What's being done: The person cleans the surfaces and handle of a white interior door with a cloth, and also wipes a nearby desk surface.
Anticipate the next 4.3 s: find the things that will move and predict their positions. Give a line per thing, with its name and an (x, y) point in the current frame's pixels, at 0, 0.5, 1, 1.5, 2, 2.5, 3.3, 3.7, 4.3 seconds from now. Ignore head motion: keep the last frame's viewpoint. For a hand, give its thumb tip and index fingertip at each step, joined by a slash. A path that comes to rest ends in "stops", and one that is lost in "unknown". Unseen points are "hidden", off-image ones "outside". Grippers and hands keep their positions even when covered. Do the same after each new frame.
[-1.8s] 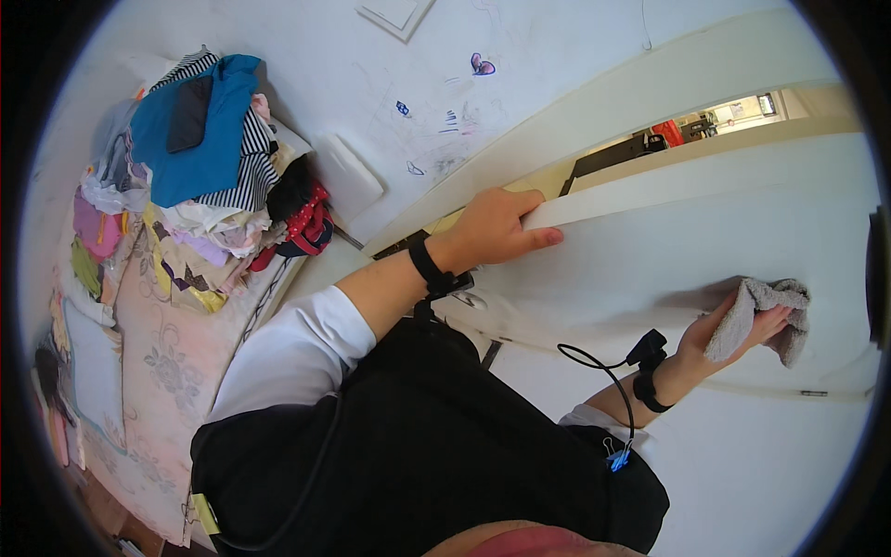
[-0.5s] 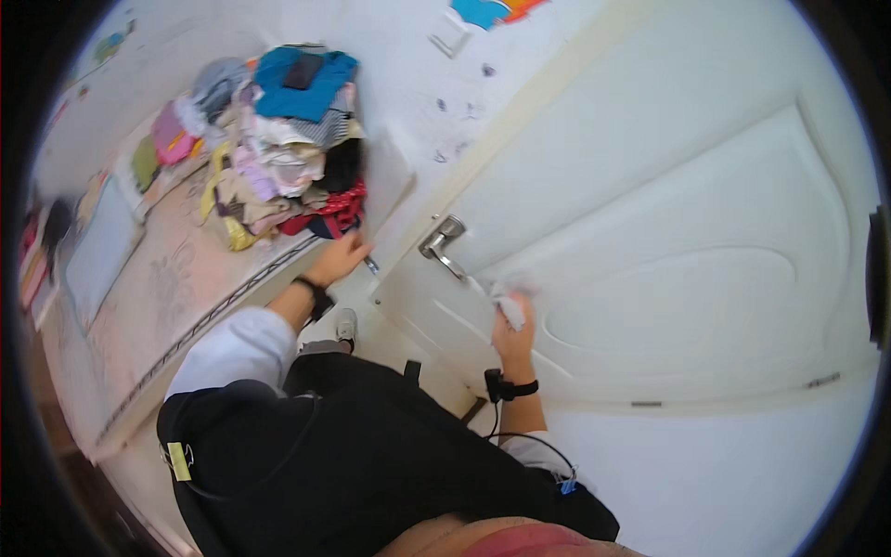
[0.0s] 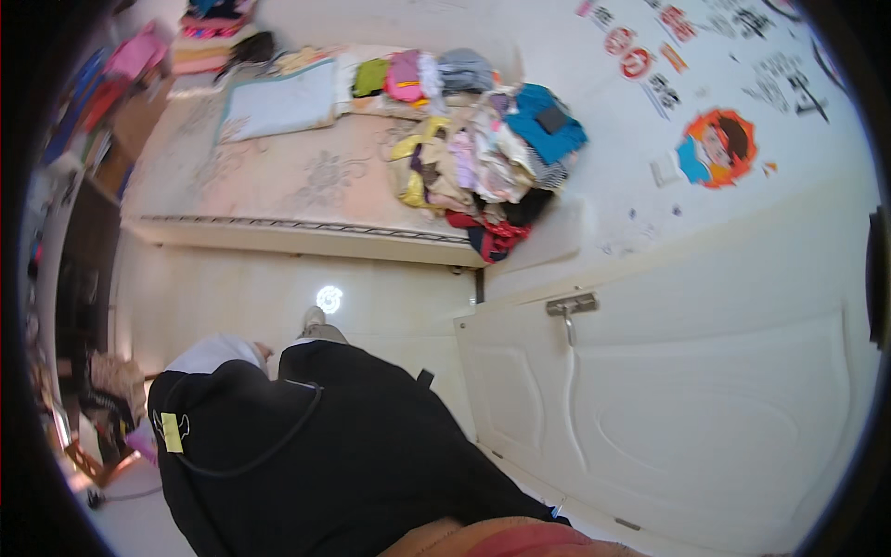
grey cleaning cloth: (512, 328) (429, 278) (287, 244) (192, 221) (133, 206) (59, 218) (57, 265) (70, 265) (69, 266)
right hand: (443, 440)/(447, 443) (413, 280)/(419, 287) (232, 216)/(237, 214) (161, 182)/(168, 194) (128, 203)/(136, 205) (60, 223)/(59, 223) (59, 268)/(59, 268) (69, 265)/(71, 264) (68, 276)/(70, 268)

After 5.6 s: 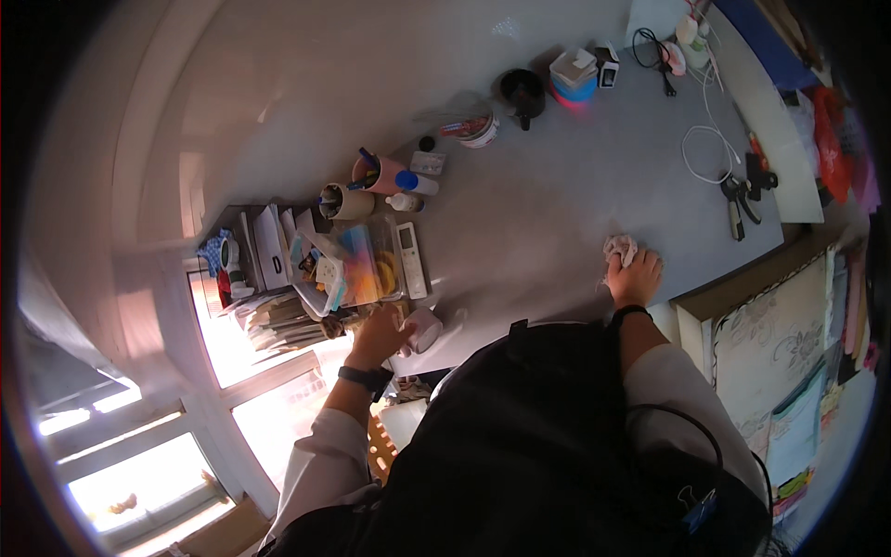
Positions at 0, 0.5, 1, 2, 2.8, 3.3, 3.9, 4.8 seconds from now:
grey cleaning cloth: (621, 251) (620, 248) (618, 246) (614, 246) (627, 236) (599, 288) stops
small bottle with white cap: (405, 202) (405, 202) (413, 218) (435, 301) stops
white bottle with blue cap: (416, 182) (416, 182) (416, 182) (416, 182) (416, 182) (416, 182) (415, 189) (423, 274)
left hand: (414, 329)/(396, 317) (386, 233)/(378, 229) (387, 223)/(381, 224) (417, 313)/(411, 307) (405, 280)/(397, 274) (391, 232)/(386, 216) (402, 194)/(392, 175) (414, 279)/(403, 259)
right hand: (621, 255)/(638, 254) (619, 254)/(635, 253) (618, 250)/(634, 251) (616, 250)/(631, 249) (628, 242)/(643, 237) (605, 269)/(596, 302) stops

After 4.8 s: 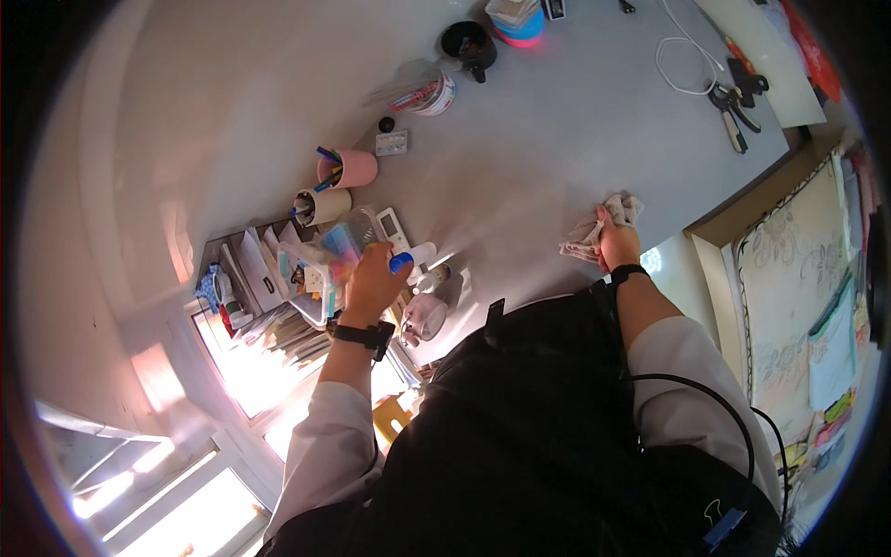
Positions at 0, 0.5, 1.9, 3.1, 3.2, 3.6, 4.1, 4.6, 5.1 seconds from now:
grey cleaning cloth: (601, 226) (602, 223) (606, 226) (603, 222) (605, 222) (627, 201) (687, 158) (690, 161) (694, 165)
pink pen holder: (347, 168) (345, 169) (488, 231) stops
cream pen holder: (322, 206) (322, 206) (328, 199) (389, 184) (401, 190) (416, 210) (438, 206) stops
clear plastic cup with red label: (423, 92) (423, 92) (423, 92) (423, 92) (423, 92) (423, 92) (423, 92) (428, 93) (484, 126)
left hand: (404, 265)/(389, 247) (349, 194)/(350, 179) (342, 207)/(333, 198) (401, 209)/(384, 198) (413, 217)/(395, 207) (429, 244)/(416, 229) (429, 185)/(420, 182) (433, 124)/(423, 112) (494, 165)/(479, 156)
right hand: (602, 208)/(601, 242) (599, 210)/(598, 246) (603, 208)/(602, 246) (602, 207)/(599, 242) (604, 208)/(600, 242) (626, 200)/(632, 216) (665, 178)/(680, 160) (659, 183)/(680, 158) (658, 184)/(680, 158)

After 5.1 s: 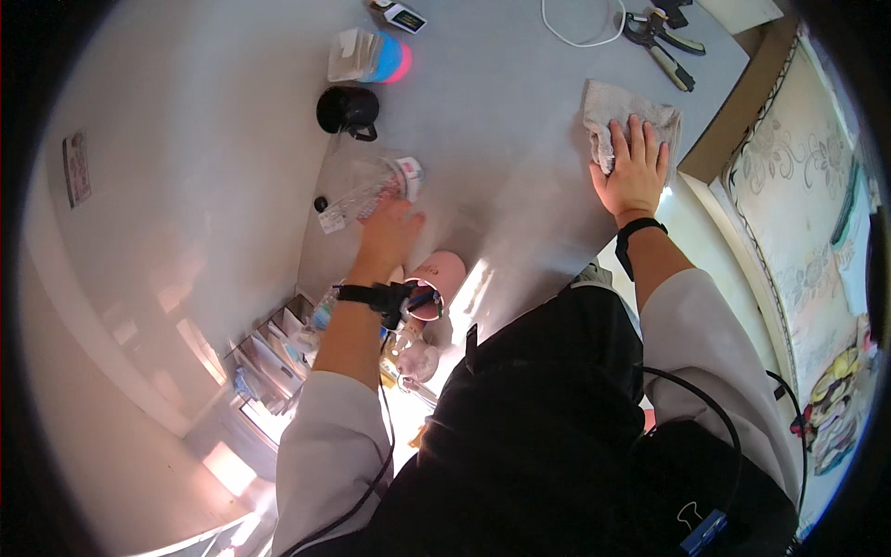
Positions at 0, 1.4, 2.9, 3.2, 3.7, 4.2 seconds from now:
grey cleaning cloth: (629, 123) (618, 125) (695, 151) stops
clear plastic cup with red label: (386, 187) (429, 222) stops
black mug: (348, 111) (361, 110) (475, 146) stops
clear plastic box with label: (362, 56) (362, 56) (362, 56) (357, 55) (346, 59) (514, 255)
clear plastic box: (344, 56) (344, 56) (344, 56) (337, 58) (328, 58) (496, 263)
left hand: (413, 217)/(400, 209) (369, 118)/(360, 121) (362, 152)/(323, 139) (359, 89)/(304, 74) (351, 72)/(298, 58) (501, 284)/(481, 235)
right hand: (595, 161)/(610, 122) (586, 159)/(603, 124) (693, 132)/(672, 144) (691, 139)/(668, 159) stops

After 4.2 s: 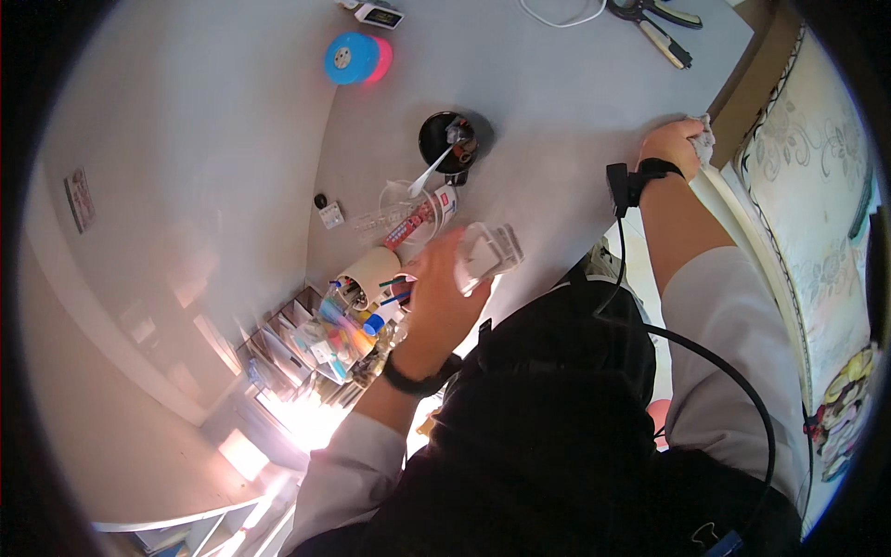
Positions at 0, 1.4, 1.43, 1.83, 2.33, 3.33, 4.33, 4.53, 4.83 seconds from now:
clear plastic box with label: (496, 249) (492, 218) stops
clear plastic box: (477, 258) (506, 270) stops
blue ribbon spool: (351, 58) (351, 58) (351, 58) (336, 60) (371, 116) (547, 185) stops
pink ribbon spool: (379, 60) (379, 60) (379, 60) (379, 60) (379, 60) (379, 60) (387, 58) (428, 46) (540, 70)
left hand: (487, 278)/(463, 230) (358, 115)/(335, 107) (352, 103)/(323, 97) (361, 56)/(322, 40) (414, 142)/(344, 80) (452, 100)/(435, 78) (393, 70)/(373, 47) (432, 69)/(417, 36) (532, 109)/(537, 64)

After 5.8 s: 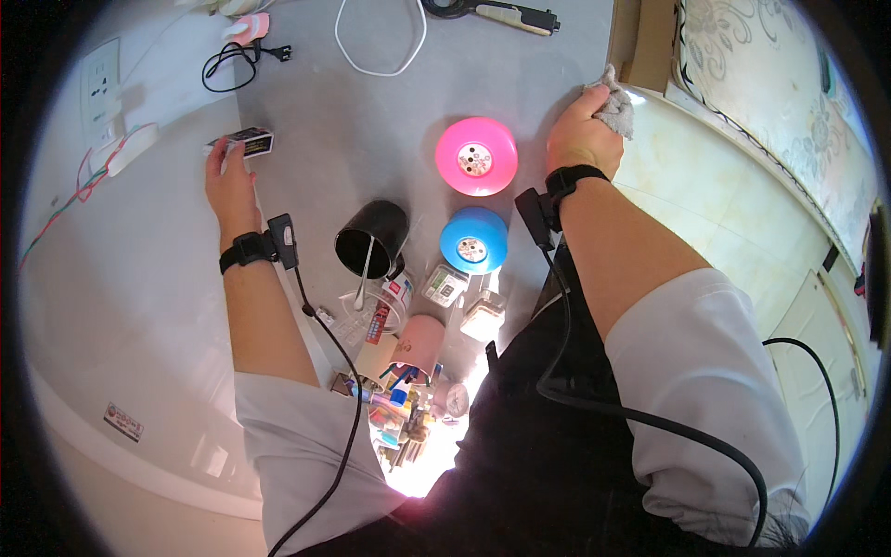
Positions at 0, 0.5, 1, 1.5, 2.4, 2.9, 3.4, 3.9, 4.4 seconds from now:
small black and white carton: (244, 143) (298, 109) (381, 103) (381, 109) (381, 109) hidden hidden hidden hidden
left hand: (239, 142)/(225, 140) (317, 119)/(295, 124) (445, 146)/(407, 117) (394, 256)/(363, 228) (570, 390)/(565, 387) (776, 363)/(784, 358) (680, 345)/(683, 328) (738, 290)/(735, 270) (789, 273)/(783, 253)
right hand: (601, 89)/(589, 135) (599, 88)/(588, 134) (603, 89)/(591, 130) (602, 79)/(593, 113) (563, 43)/(568, 56) (541, 318)/(547, 303) unknown

